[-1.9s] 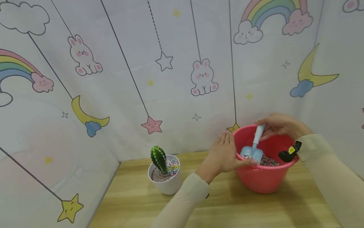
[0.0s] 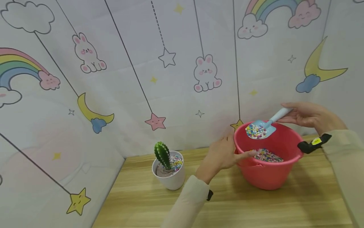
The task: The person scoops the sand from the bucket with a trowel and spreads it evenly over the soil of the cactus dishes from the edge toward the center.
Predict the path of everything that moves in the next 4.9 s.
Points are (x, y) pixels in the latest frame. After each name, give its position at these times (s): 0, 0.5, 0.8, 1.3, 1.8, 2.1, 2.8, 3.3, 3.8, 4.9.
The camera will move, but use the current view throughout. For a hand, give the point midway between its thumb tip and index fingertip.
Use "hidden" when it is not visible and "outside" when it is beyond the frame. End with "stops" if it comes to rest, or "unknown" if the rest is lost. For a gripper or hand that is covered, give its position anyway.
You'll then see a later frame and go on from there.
light blue plastic trowel: (269, 124) (266, 123) (262, 123) (254, 123) (246, 122) (238, 124) (217, 127) (203, 134) (194, 139) (188, 145)
left hand: (241, 143) (222, 144) (204, 137) (164, 134) (149, 148) (154, 157) (159, 161) (161, 163) stops
right hand: (273, 107) (271, 106) (267, 106) (258, 105) (250, 105) (242, 106) (222, 110) (209, 116) (200, 121) (194, 126)

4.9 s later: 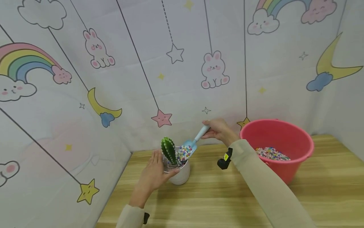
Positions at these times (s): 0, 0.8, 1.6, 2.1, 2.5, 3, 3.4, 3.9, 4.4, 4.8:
right hand: (200, 123) (198, 122) (203, 120) (201, 119) (201, 119) (202, 117) (197, 117) (186, 127) (186, 127) (196, 115)

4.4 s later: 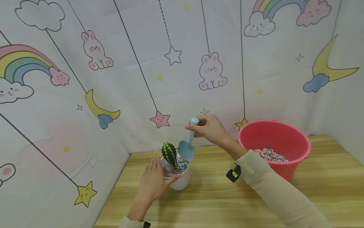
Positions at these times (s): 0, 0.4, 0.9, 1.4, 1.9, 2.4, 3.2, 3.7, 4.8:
light blue plastic trowel: (189, 141) (194, 136) (221, 122) (252, 115) (268, 117) (272, 120) (266, 127) (263, 134) (258, 144)
left hand: (167, 164) (159, 150) (189, 146) (218, 145) (240, 144) (245, 142) unknown
right hand: (184, 128) (194, 116) (226, 98) (258, 90) (269, 91) (266, 98) (256, 112) (251, 122) (250, 129)

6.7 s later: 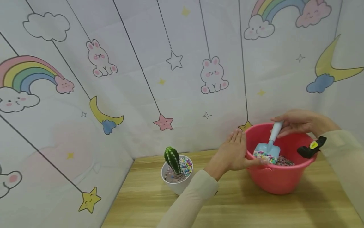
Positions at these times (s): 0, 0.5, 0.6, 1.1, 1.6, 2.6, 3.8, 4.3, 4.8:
light blue plastic trowel: (271, 143) (277, 130) (277, 128) (280, 124) (279, 126) (276, 126) (261, 123) (249, 124) (239, 126)
right hand: (265, 122) (279, 112) (281, 109) (286, 105) (285, 106) (281, 107) (266, 106) (253, 107) (243, 108)

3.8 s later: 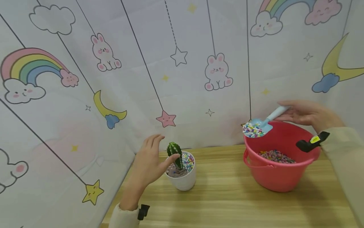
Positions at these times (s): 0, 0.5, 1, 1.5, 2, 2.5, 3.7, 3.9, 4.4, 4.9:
light blue plastic trowel: (264, 122) (253, 123) (242, 124) (228, 130) (216, 134) (205, 138) (200, 144) (201, 144) (203, 143) (204, 142)
left hand: (169, 146) (168, 155) unknown
right hand: (270, 105) (257, 106) (246, 107) (233, 112) (221, 116) (212, 120) (203, 126) (204, 126) (206, 124) (206, 123)

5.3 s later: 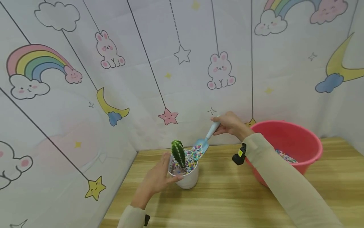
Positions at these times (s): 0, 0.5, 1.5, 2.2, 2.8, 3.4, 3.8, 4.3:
light blue plastic trowel: (206, 139) (207, 138) (205, 138) (197, 139) (195, 135) (199, 132) (211, 124) (238, 116)
right hand: (208, 121) (211, 120) (208, 120) (197, 120) (192, 118) (200, 113) (214, 102) (244, 93)

